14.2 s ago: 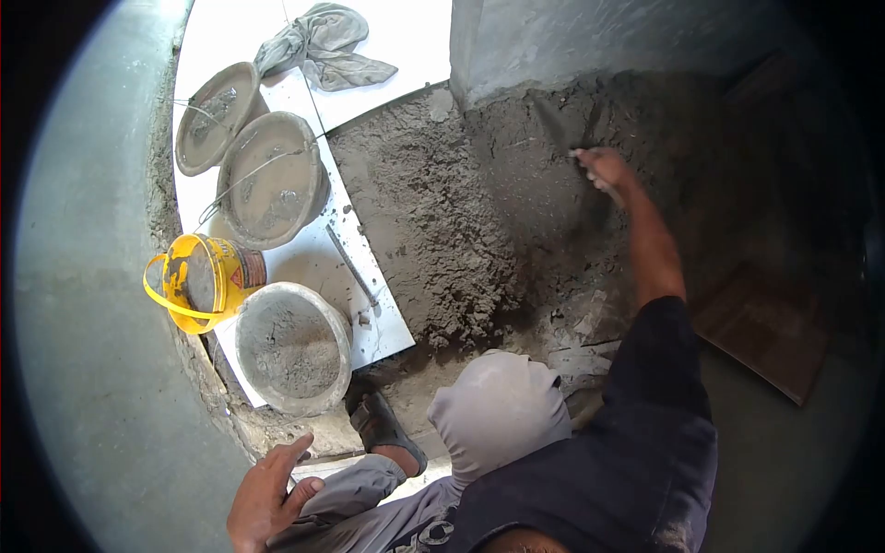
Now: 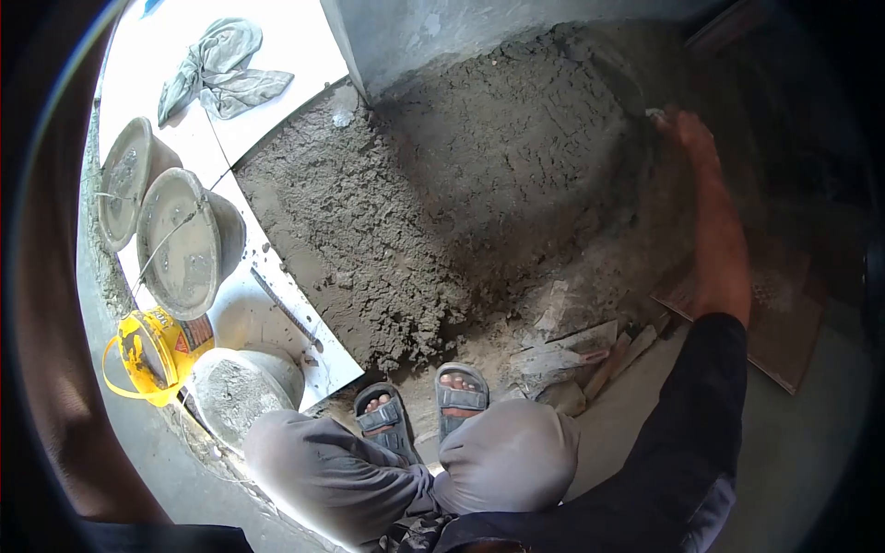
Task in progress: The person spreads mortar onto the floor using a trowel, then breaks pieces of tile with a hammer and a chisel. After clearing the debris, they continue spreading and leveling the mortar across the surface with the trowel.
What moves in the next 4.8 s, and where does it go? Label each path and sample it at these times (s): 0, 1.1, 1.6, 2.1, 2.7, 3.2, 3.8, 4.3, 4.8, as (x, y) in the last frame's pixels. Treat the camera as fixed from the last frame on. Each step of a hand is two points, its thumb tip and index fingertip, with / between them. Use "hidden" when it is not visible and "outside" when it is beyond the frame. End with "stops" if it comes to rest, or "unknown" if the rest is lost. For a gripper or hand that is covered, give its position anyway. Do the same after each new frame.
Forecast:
metal trowel with wooden handle: hidden hidden hidden hidden (417, 370) (596, 228) (586, 261) (617, 225) (610, 108)

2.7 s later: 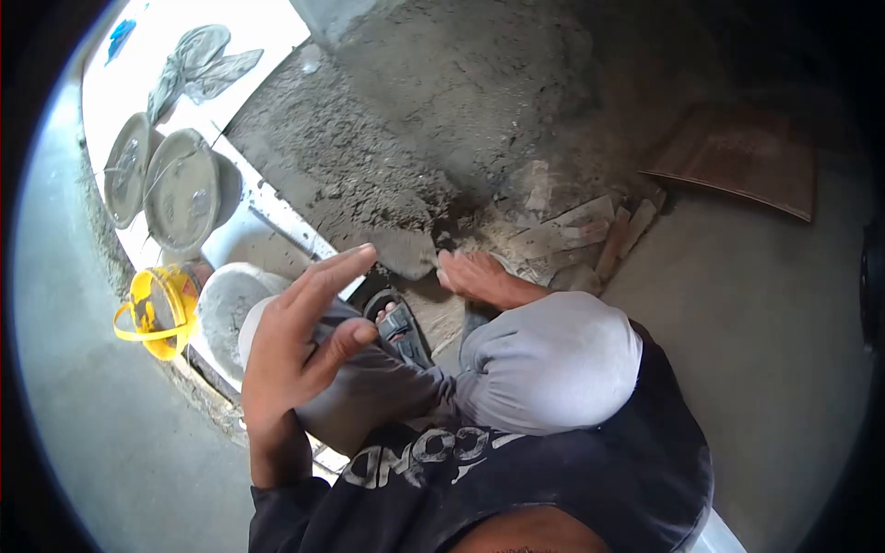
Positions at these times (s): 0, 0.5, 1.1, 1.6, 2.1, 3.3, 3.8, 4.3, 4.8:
metal trowel with wooden handle: (412, 256) (553, 99) (547, 119) (568, 87) (533, 2) hidden (612, 27) (569, 0) outside
left hand: (374, 331)/(360, 252) (393, 315)/(380, 237) (395, 205)/(400, 151) unknown
right hand: (446, 271)/(458, 257) (570, 123)/(577, 121) (556, 159)/(566, 150) (563, 119)/(570, 115) (527, 4)/(523, 10) outside (607, 44)/(609, 57) (574, 9)/(568, 17) outside

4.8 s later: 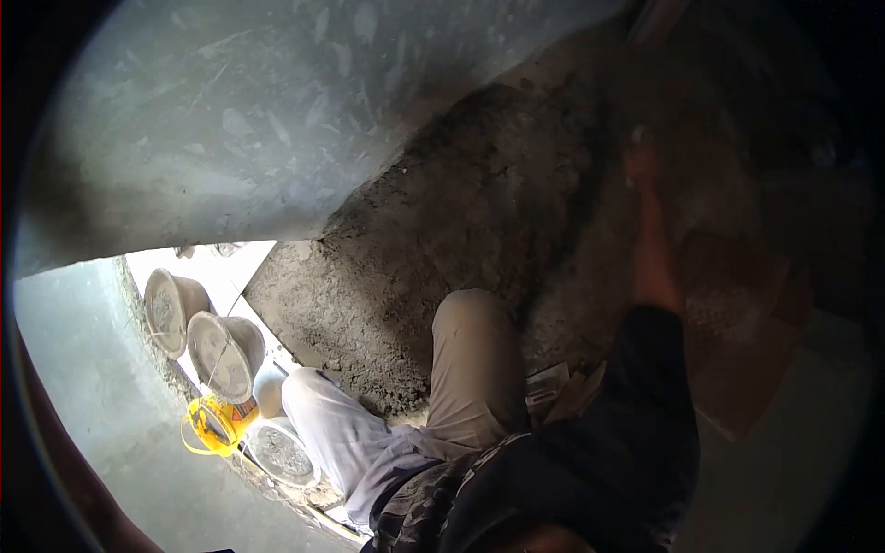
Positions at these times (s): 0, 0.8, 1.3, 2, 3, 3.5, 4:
metal trowel with wooden handle: (637, 118) (534, 103) (584, 149) (548, 221) (512, 219) (531, 201) (632, 190)
right hand: (623, 142)/(631, 139) (536, 124)/(531, 127) (587, 193)/(590, 193) (548, 239)/(546, 244) (491, 246)/(494, 247) (530, 219)/(527, 221) (606, 218)/(619, 214)

